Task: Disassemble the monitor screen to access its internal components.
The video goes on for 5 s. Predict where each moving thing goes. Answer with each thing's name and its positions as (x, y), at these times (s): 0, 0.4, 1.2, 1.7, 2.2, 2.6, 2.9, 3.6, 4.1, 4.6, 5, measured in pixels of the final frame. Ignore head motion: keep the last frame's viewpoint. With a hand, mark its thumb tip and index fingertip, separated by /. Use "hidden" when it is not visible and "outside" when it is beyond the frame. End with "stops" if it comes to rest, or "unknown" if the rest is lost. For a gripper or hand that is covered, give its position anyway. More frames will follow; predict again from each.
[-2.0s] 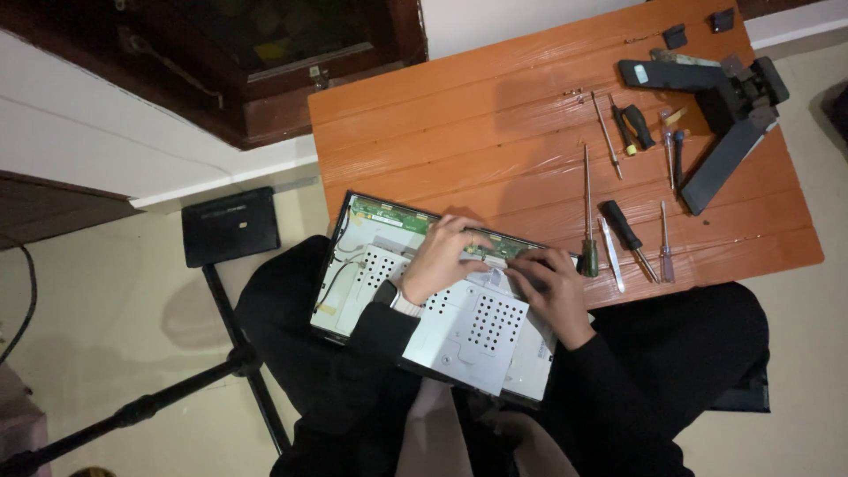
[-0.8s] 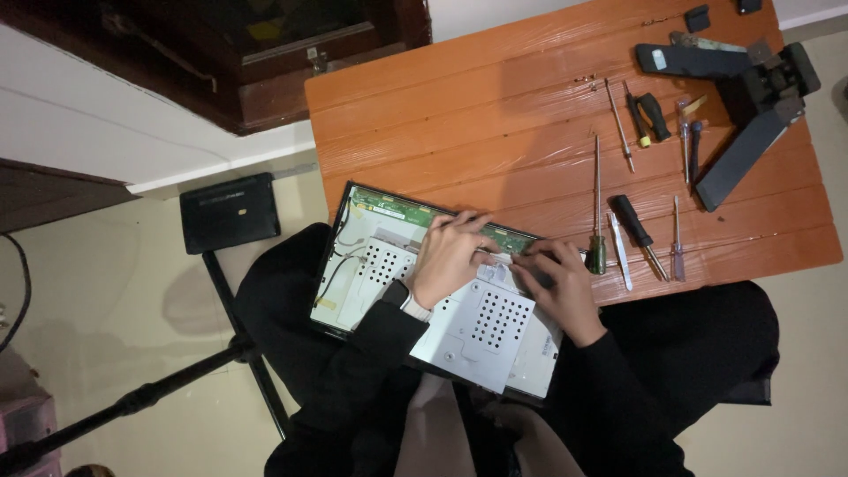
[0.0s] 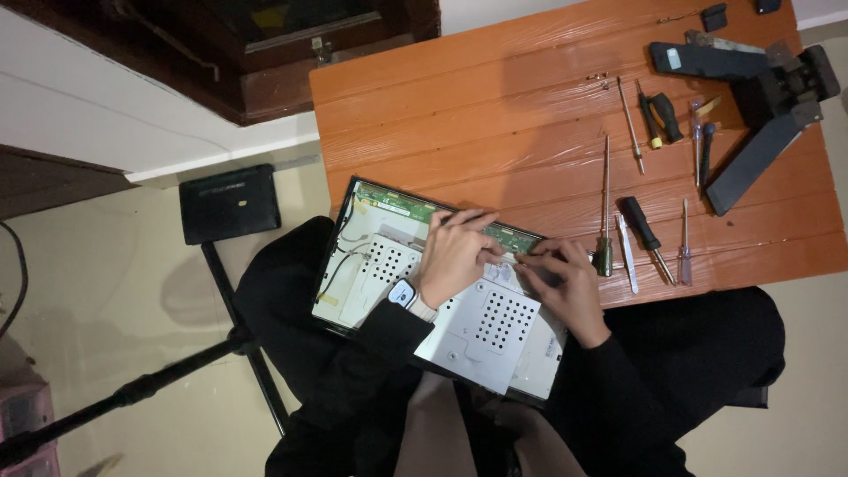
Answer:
left hand: (494, 254)/(501, 255) (500, 256)/(503, 254) (502, 251)/(503, 249) (511, 264)/(507, 232) (506, 266)/(506, 223) (506, 268)/(511, 223) (520, 265)/(514, 221) (319, 289)/(328, 268) (330, 308)/(337, 290) (347, 314)/(335, 282) (364, 324)/(352, 299)
right hand: (516, 269)/(519, 258) (519, 267)/(518, 253) (520, 261)/(519, 252) (523, 263)/(523, 252) (584, 256)/(584, 250) (619, 267)/(615, 255) (631, 275)/(633, 268) (503, 391)/(563, 341) (489, 392)/(538, 343) (492, 382)/(534, 341) (495, 378)/(536, 337)

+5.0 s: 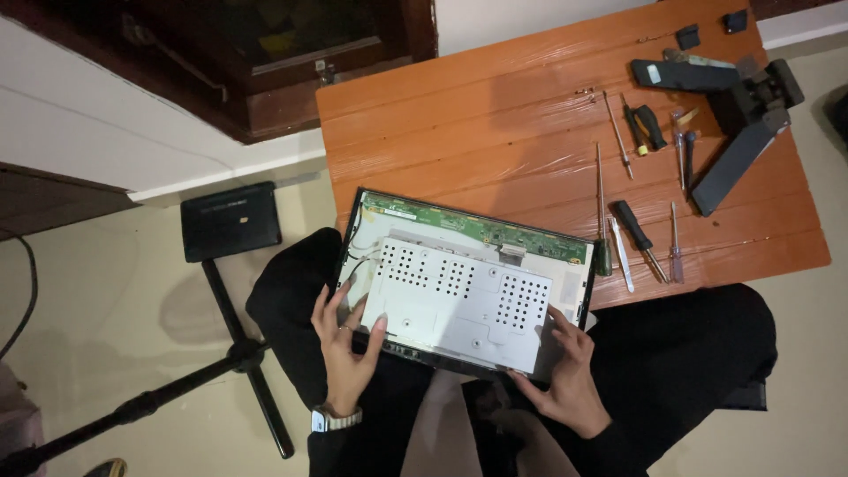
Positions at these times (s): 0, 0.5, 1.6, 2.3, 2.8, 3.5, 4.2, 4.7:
opened monitor panel: (466, 286) (466, 284) (463, 286) (462, 287) (460, 290) (448, 301) (461, 255) (451, 238)
perforated metal shield cover: (458, 305) (461, 303) (459, 298) (457, 297) (456, 207) stops
left hand: (383, 321)/(370, 298) (384, 321)/(372, 294) (377, 319)/(370, 294) (380, 315)/(370, 290) (375, 358)/(371, 353) (457, 384)/(467, 389) (494, 408)/(474, 391) (439, 395)/(409, 370)
right hand: (513, 374)/(554, 329) (516, 375)/(553, 328) (518, 370)/(554, 331) (507, 369)/(545, 317) (583, 322)/(589, 290) (554, 270)/(556, 246) (569, 284)/(579, 255) (548, 307)/(559, 283)

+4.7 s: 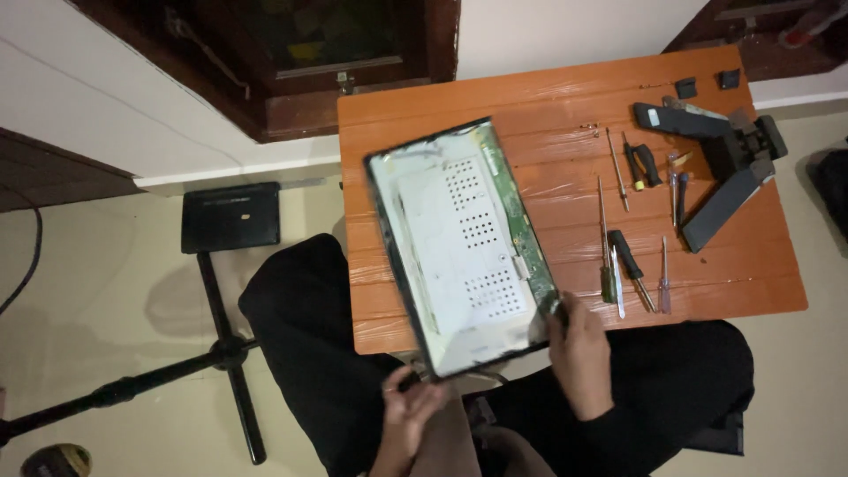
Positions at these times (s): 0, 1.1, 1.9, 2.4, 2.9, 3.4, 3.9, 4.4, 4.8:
opened monitor panel: (461, 248) (457, 208) (496, 215) (488, 227) (479, 227) (473, 243) (494, 290) (514, 279) (514, 279)
left hand: (437, 398)/(409, 371) (405, 291)/(334, 281) (361, 258)/(358, 242) (390, 266)/(390, 250) (386, 268)/(369, 240) (340, 219)/(319, 207) (370, 200)/(338, 185) (366, 198)/(342, 187) (361, 193)/(341, 182)
right hand: (553, 319)/(565, 296) (631, 281)/(640, 256) (790, 298)/(797, 295) (698, 254)/(698, 239) (592, 146)/(586, 123) (611, 216)/(607, 182) (635, 298)/(644, 292) (774, 309)/(779, 305) (778, 303)/(785, 305)

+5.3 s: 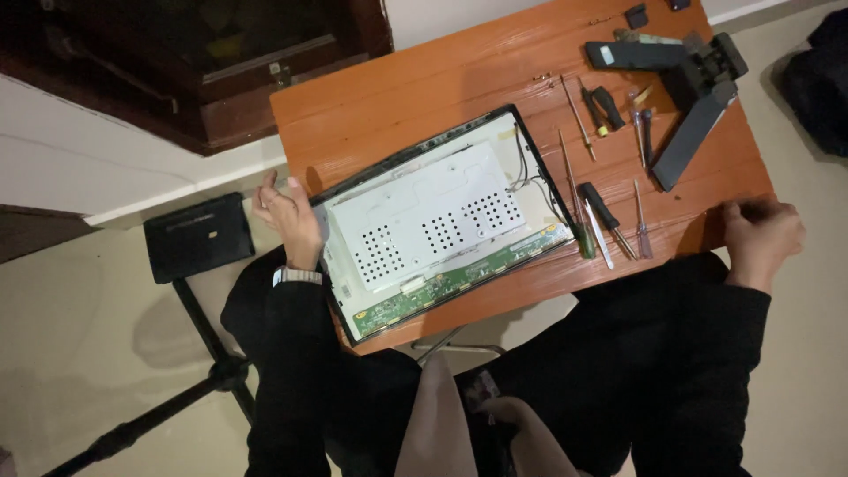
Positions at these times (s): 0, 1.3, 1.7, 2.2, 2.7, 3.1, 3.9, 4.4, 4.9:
left hand: (289, 181)/(274, 172) (274, 176)/(267, 169) (482, 231)/(486, 215) (550, 247)/(554, 241) (548, 250)/(552, 249) (542, 251)/(540, 253) (538, 248)/(541, 242) (544, 247)/(543, 246) (532, 242)/(531, 238)
right hand: (734, 204)/(742, 203) (558, 226)/(568, 219) (555, 238)/(571, 209) (551, 246)/(570, 217) (548, 255)/(563, 223) (546, 254)/(557, 223) (603, 206)/(608, 201) (640, 182)/(645, 182) (599, 206)/(591, 202)

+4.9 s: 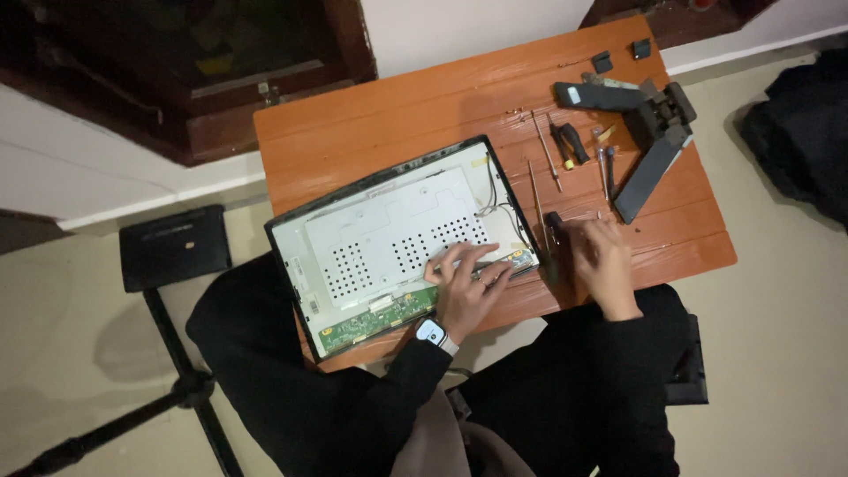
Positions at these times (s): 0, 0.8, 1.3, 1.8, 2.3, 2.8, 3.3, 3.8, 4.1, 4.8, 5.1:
long green-handled screwdriver: (542, 225) (555, 248) (629, 249) (607, 258) (610, 256) (600, 268) (597, 265) (598, 265) (600, 271) (598, 291) (589, 292)
left hand: (508, 267)/(507, 264) (494, 260)/(493, 258) (502, 267)/(496, 261) (496, 261)/(497, 259) (495, 257)/(496, 256) (496, 256)/(501, 255) (501, 257)/(504, 256) (504, 257)/(506, 255) (505, 257)/(509, 256) (516, 255)/(504, 249) (512, 259)/(496, 239)
right hand: (572, 235)/(565, 231) (565, 262)/(574, 259) (700, 255)/(668, 249) (622, 249)/(630, 227) (614, 250)/(601, 251) (599, 261)/(594, 256) (594, 261)/(591, 257) (592, 259)/(588, 257) (587, 263)/(585, 261) (561, 265)/(569, 267) (568, 275)/(570, 273)

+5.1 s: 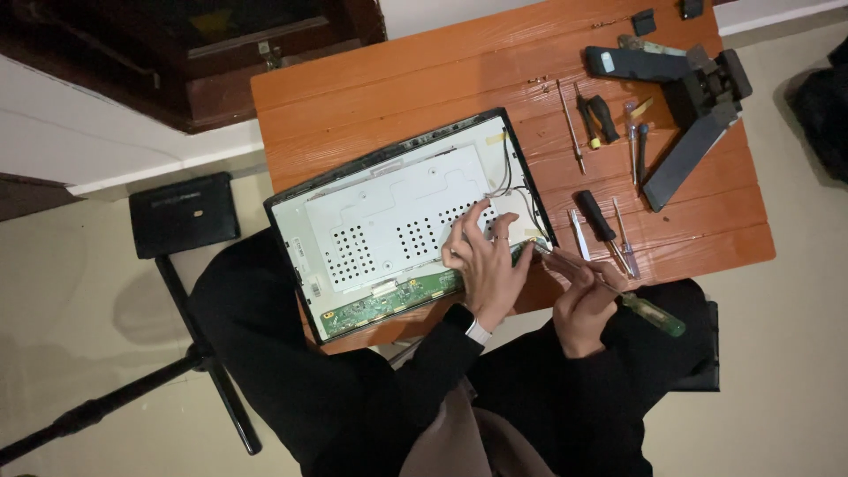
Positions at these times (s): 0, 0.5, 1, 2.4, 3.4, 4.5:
long green-handled screwdriver: (615, 293) (611, 294) (605, 288) (603, 224) (591, 237) (593, 246)
left hand: (528, 243)/(512, 221) (525, 247)/(508, 225) (526, 248)/(527, 251) (524, 248)/(525, 254) (520, 247)/(522, 242) (523, 251)/(522, 255)
right hand: (589, 267)/(592, 264) (582, 263)/(583, 261) (578, 256)/(573, 254) (584, 239)/(575, 239) (557, 238)/(555, 240) (549, 241)/(559, 246)

